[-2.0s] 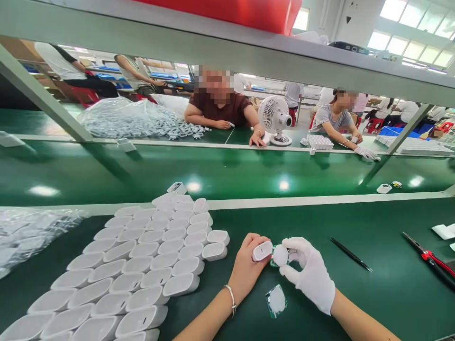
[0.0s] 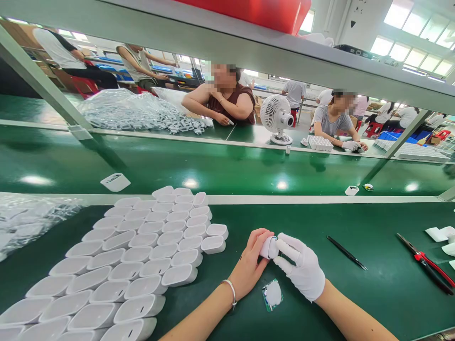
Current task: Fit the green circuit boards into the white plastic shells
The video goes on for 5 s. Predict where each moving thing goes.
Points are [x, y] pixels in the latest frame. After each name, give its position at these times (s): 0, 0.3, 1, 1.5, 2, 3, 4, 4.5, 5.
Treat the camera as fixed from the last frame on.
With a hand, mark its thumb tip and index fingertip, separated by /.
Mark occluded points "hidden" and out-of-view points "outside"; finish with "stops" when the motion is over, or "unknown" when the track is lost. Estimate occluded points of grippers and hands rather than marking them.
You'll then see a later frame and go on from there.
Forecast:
white plastic shell: [267, 247] [271, 255] [273, 244] [269, 243] [254, 233] [270, 243] [273, 246] stops
green circuit board with white pad: [273, 248] [278, 256] [274, 247] [270, 244] [256, 231] [272, 243] [274, 246] stops
black tweezers: [346, 253] [346, 253] [346, 253] [346, 253] [344, 257] [305, 239] [305, 239] [309, 237] [302, 240]
left hand: [263, 257]/[275, 238] [269, 262]/[280, 243] [279, 258]/[276, 236] [272, 248]/[273, 242] [253, 234]/[258, 234] [274, 250]/[275, 244] [275, 252]/[278, 248] stops
right hand: [281, 257]/[274, 244] [276, 258]/[275, 235] [281, 252]/[277, 243] [295, 237]/[293, 235] [342, 257]/[340, 250] [297, 237]/[295, 233] [295, 237]/[294, 236] [301, 232]/[299, 236] [294, 237]/[292, 237]

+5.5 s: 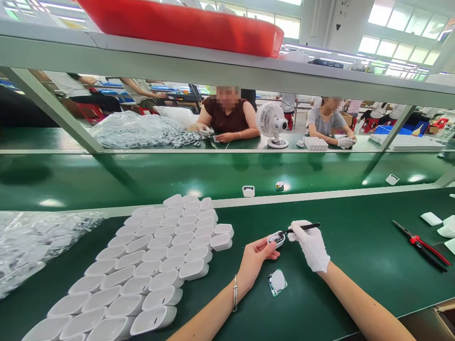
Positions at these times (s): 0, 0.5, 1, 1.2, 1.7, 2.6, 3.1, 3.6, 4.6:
white plastic shell: [276, 239] [276, 239] [278, 240] [279, 240] [280, 242] [251, 205] [237, 186] stops
white plastic shell: [223, 229] [223, 229] [223, 229] [223, 229] [223, 229] [236, 231] [243, 232] [261, 237] [265, 249]
green circuit board with white pad: [277, 239] [277, 240] [278, 240] [279, 240] [280, 242] [252, 204] [237, 185] stops
green circuit board with white pad: [279, 186] [279, 186] [279, 186] [279, 186] [279, 186] [279, 186] [268, 203] [256, 222] [255, 257]
black tweezers: [302, 228] [305, 227] [298, 231] [302, 228] [304, 227] [315, 232] [321, 234] stops
left hand: [278, 242]/[279, 238] [277, 242]/[279, 237] [278, 243]/[280, 238] [279, 243]/[279, 237] [280, 247]/[278, 236] [228, 236]/[233, 230] [243, 237]/[249, 231] [264, 244]/[260, 224] [263, 254]/[269, 229]
right hand: [293, 225]/[293, 225] [297, 223]/[296, 224] [289, 228]/[288, 231] [294, 223]/[293, 228] [296, 222]/[295, 227] [264, 188]/[266, 178] unknown

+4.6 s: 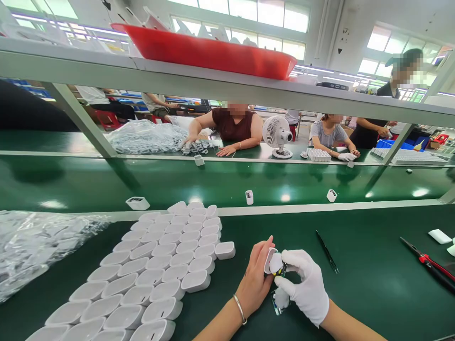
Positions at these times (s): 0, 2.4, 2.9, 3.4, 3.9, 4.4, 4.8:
white plastic shell: [270, 260] [283, 274] [277, 284] [278, 289] [276, 286] [284, 281] [288, 276]
green circuit board with white pad: [277, 264] [293, 277] [290, 290] [292, 309] [281, 304] [285, 292] [290, 280]
right hand: [281, 279]/[282, 258] [286, 259]/[286, 243] [289, 263]/[282, 246] [291, 262]/[277, 257] [289, 272]/[280, 250] [289, 267]/[285, 244] [285, 263]/[282, 253]

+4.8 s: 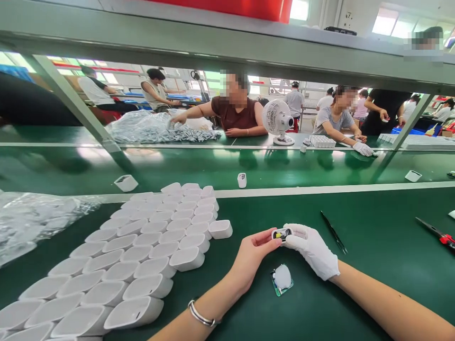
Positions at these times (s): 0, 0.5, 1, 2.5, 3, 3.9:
white plastic shell: [282, 236] [261, 242] [295, 179] [163, 170] stops
white plastic shell: [220, 228] [220, 228] hidden [251, 230] [252, 229] [258, 229]
green circuit board with white pad: [282, 235] [241, 245] [297, 176] [254, 165] stops
green circuit board with white pad: [282, 278] [282, 278] [282, 278] [290, 236] [291, 237] [290, 230]
left hand: [282, 239]/[280, 227] [283, 245]/[286, 235] [217, 233]/[223, 226] [256, 237]/[249, 212] [260, 230]/[249, 210] [264, 234]/[252, 211]
right hand: [284, 238]/[281, 230] [281, 251]/[277, 234] [298, 178]/[300, 181] [295, 243]/[286, 223] [295, 246]/[287, 222] [292, 239]/[293, 210]

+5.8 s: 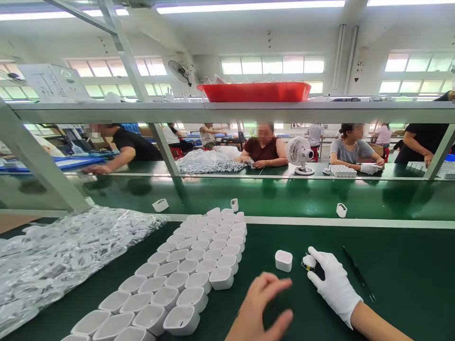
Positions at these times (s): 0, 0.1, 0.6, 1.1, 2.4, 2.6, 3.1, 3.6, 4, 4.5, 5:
white plastic shell: [284, 260] [284, 260] [281, 266] [291, 277] [296, 270] [297, 272] [298, 271] [300, 271] [298, 281] [303, 275] [294, 272]
green circuit board with white pad: [309, 262] [309, 263] [310, 263] [298, 275] [302, 268] [300, 267] [302, 266] [301, 266] [299, 279] [304, 276] [293, 270]
right hand: [315, 273]/[310, 249] [316, 271]/[311, 249] [313, 270]/[313, 249] [309, 290]/[303, 264] [311, 286]/[308, 264] [310, 285]/[306, 265] [310, 286]/[304, 268] [305, 287]/[303, 257] [303, 287]/[293, 268] [306, 287]/[304, 263] [302, 303]/[302, 263]

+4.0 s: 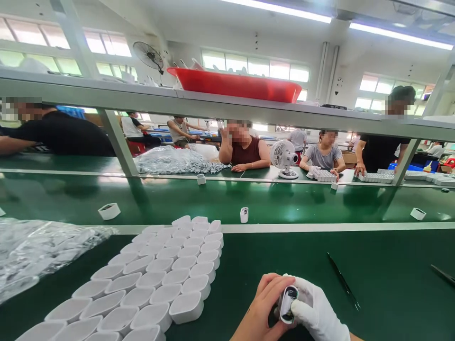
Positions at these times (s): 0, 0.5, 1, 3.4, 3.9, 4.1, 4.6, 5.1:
white plastic shell: [287, 304] [293, 296] [283, 294] [256, 208] stops
green circuit board with white pad: [289, 304] [295, 298] [280, 293] [255, 205] stops
left hand: [291, 322]/[294, 283] [295, 316]/[290, 276] [294, 308]/[295, 298] [266, 328]/[261, 337] [265, 331]/[269, 340] [270, 307]/[285, 287] [267, 297]/[262, 309] [270, 305]/[277, 312]
right hand: [290, 308]/[279, 285] [293, 307]/[290, 276] [288, 325]/[288, 277] unknown

